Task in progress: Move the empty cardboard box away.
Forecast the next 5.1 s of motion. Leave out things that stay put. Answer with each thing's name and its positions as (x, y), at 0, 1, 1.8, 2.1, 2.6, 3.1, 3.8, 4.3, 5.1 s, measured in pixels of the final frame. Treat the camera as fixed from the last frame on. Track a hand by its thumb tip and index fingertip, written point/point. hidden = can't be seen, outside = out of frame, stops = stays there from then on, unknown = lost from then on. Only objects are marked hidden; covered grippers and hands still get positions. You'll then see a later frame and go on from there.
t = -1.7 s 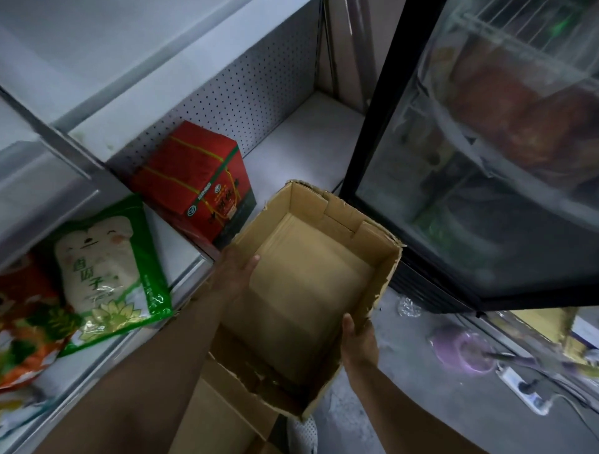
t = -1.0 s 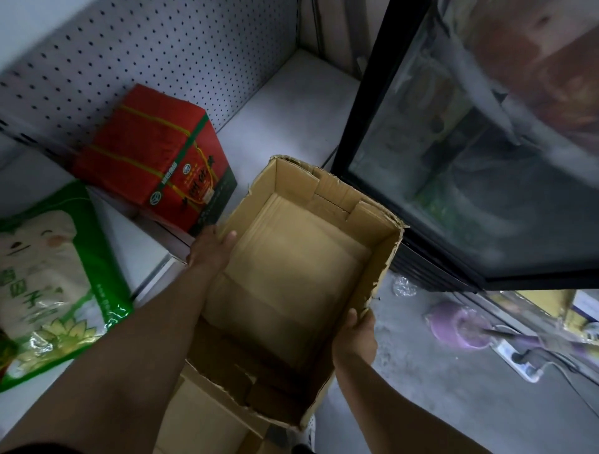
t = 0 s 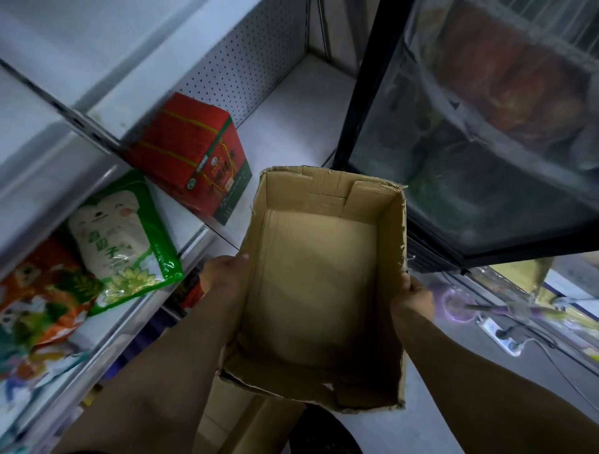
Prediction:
torn flapless cardboard box: (318, 288) (310, 349) (390, 403) outside outside outside hidden hidden hidden
left hand: (242, 255)/(242, 274) (166, 424)/(179, 429) outside outside unknown
right hand: (407, 274)/(397, 283) (446, 363)/(424, 356) outside/(575, 346) outside outside unknown

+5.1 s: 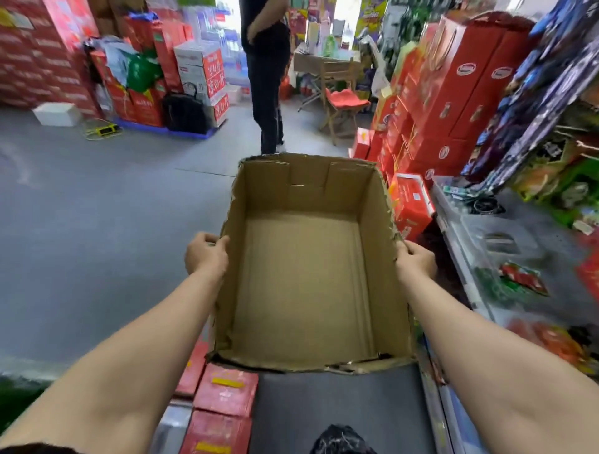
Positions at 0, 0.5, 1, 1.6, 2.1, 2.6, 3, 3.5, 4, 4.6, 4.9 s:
torn flapless cardboard box: (309, 268) (293, 187) (273, 152) (239, 123) (232, 123) (230, 120) (222, 125) (222, 125) (222, 125) hidden hidden
left hand: (223, 236)/(218, 242) (229, 162)/(226, 167) (220, 131)/(220, 135) (193, 105)/(193, 108) (192, 103)/(191, 106) (192, 101)/(192, 102) (201, 91)/(201, 93) (221, 88)/(218, 92) (267, 93)/(263, 98) (355, 134)/(352, 141) (389, 177)/(386, 177)
right hand: (401, 244)/(397, 245) (355, 158)/(351, 161) (317, 121)/(315, 126) (274, 94)/(273, 99) (258, 93)/(257, 98) (256, 93)/(255, 98) (256, 99)/(258, 105) (251, 92)/(256, 100) (289, 105)/(288, 107) (359, 161)/(347, 164) (367, 213)/(359, 226)

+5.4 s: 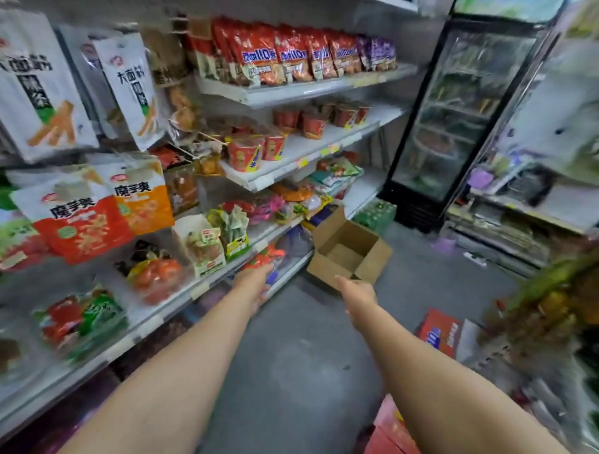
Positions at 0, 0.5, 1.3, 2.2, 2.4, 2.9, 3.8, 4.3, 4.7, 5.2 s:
cardboard box with open flaps: (346, 253) (346, 253) (346, 253) (346, 253) (346, 253) (346, 253) (346, 253) (350, 254) (354, 251) (359, 252)
left hand: (274, 262)/(271, 268) (321, 233)/(316, 238) (354, 187)/(351, 190) (364, 186)/(361, 189) (359, 192)/(356, 197) (344, 213)/(335, 214) (336, 227)/(336, 226) (334, 225)/(332, 225) (338, 228)/(336, 228) (342, 229)/(339, 230)
right hand: (334, 276)/(337, 288) (372, 248)/(373, 259) (392, 198)/(394, 209) (398, 193)/(399, 204) (395, 201)/(396, 211) (379, 222)/(379, 229) (372, 250)/(373, 258) (377, 262)/(381, 272) (386, 255)/(388, 265) (389, 246)/(390, 251)

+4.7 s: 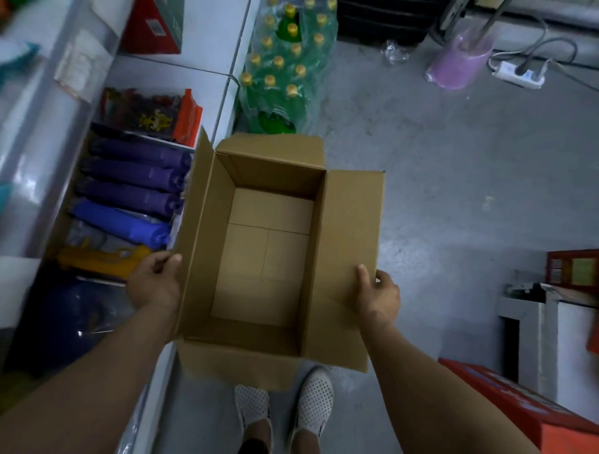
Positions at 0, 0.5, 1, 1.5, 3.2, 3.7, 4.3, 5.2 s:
cardboard box with open flaps: (268, 257) (284, 284) (318, 318) (431, 212) outside outside outside hidden
left hand: (177, 258)/(174, 253) (188, 282)/(183, 281) (128, 281)/(136, 285) unknown
right hand: (362, 263)/(371, 273) (371, 270)/(375, 276) (555, 277)/(525, 298) unknown

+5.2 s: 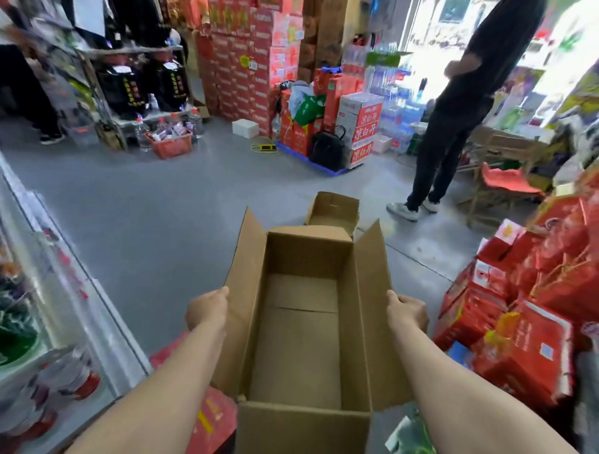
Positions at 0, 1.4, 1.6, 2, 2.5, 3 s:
cardboard box with open flaps: (307, 328) (336, 159) (332, 153) (332, 149) (336, 154) (340, 164)
left hand: (224, 288)/(221, 298) (301, 143)/(298, 148) (302, 138)/(298, 145) (306, 135)/(304, 140) (311, 144)/(309, 149) (314, 158)/(310, 162)
right hand: (392, 294)/(386, 311) (377, 147)/(374, 153) (372, 144)/(369, 150) (367, 144)/(368, 150) (370, 149)/(369, 154) (370, 162)/(370, 166)

